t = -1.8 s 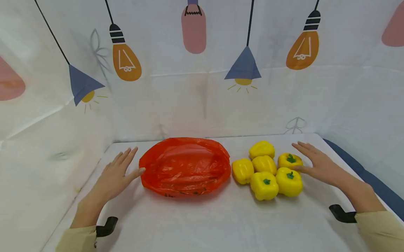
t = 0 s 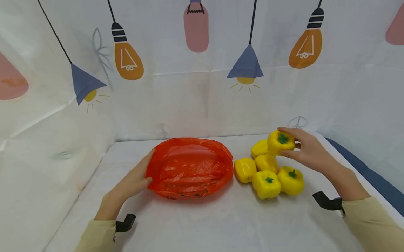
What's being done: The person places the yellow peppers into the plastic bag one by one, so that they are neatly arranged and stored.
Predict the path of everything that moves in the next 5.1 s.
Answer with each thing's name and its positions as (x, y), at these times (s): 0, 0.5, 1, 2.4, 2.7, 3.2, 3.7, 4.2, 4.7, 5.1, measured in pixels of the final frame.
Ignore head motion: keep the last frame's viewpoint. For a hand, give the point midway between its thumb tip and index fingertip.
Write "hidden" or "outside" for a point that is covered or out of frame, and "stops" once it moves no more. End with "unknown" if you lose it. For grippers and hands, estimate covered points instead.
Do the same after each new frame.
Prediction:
yellow bell pepper: (281, 142) (249, 141) (217, 152) (173, 156) stops
right hand: (281, 141) (247, 142) (215, 151) (172, 154) (172, 155) (178, 154) (189, 153) (204, 150) (228, 152) (237, 164)

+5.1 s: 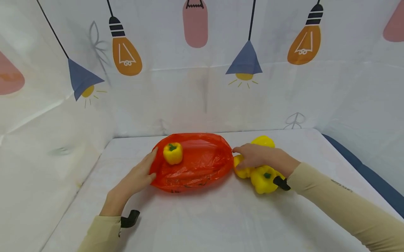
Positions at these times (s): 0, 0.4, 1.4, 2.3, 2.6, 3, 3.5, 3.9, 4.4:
yellow bell pepper: (242, 168) (243, 167) (245, 167) (224, 143) (209, 145) (195, 147) (190, 149) stops
right hand: (236, 161) (235, 165) (239, 170) (220, 144) (205, 147) (191, 147) (185, 148) (185, 149) (189, 149)

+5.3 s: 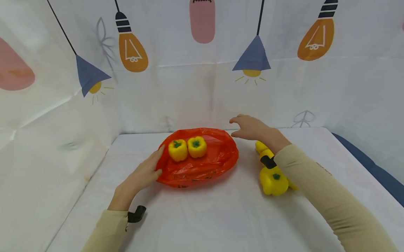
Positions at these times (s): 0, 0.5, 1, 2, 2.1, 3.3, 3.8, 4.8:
yellow bell pepper: (261, 146) (261, 146) (268, 144) (258, 137) (251, 133) (213, 142) (211, 142) (215, 141)
right hand: (232, 130) (260, 131) (269, 139) (257, 134) (251, 130) (210, 141) (208, 142) (225, 141)

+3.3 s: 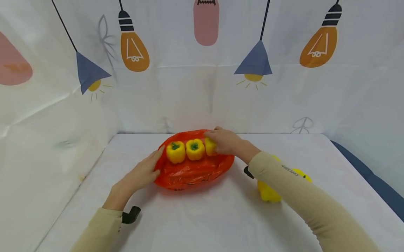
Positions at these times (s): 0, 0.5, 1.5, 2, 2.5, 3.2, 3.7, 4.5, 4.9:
yellow bell pepper: (269, 191) (269, 191) (269, 191) (269, 191) (269, 191) (273, 190) (271, 189) (246, 171) (225, 161)
right hand: (209, 144) (207, 145) (225, 144) (239, 158) (255, 175) (269, 192) (267, 191) (242, 172) (223, 160)

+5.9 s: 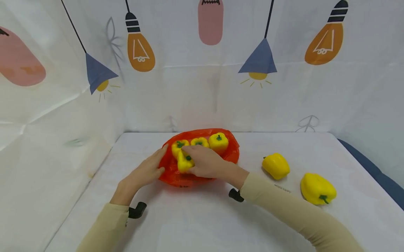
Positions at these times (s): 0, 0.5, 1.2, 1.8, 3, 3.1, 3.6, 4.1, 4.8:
yellow bell pepper: (276, 166) (276, 166) (276, 166) (276, 166) (276, 166) (286, 169) (277, 170) (271, 169) (255, 151)
right hand: (183, 162) (176, 164) (184, 165) (208, 159) (267, 163) (267, 164) (264, 169) (259, 168) (246, 152)

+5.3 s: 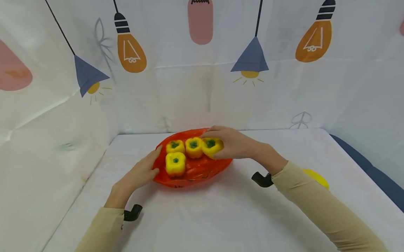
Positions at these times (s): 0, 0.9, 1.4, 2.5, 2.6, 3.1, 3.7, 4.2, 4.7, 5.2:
yellow bell pepper: (213, 147) (196, 161) (199, 161) stops
yellow bell pepper: (316, 179) (316, 179) (316, 179) (316, 179) (316, 179) (316, 179) (311, 183) (307, 179) (286, 172) (257, 156)
right hand: (207, 148) (194, 165) (201, 164) (281, 170) (286, 171) (308, 188) (309, 192) (305, 186) (284, 180) (257, 163)

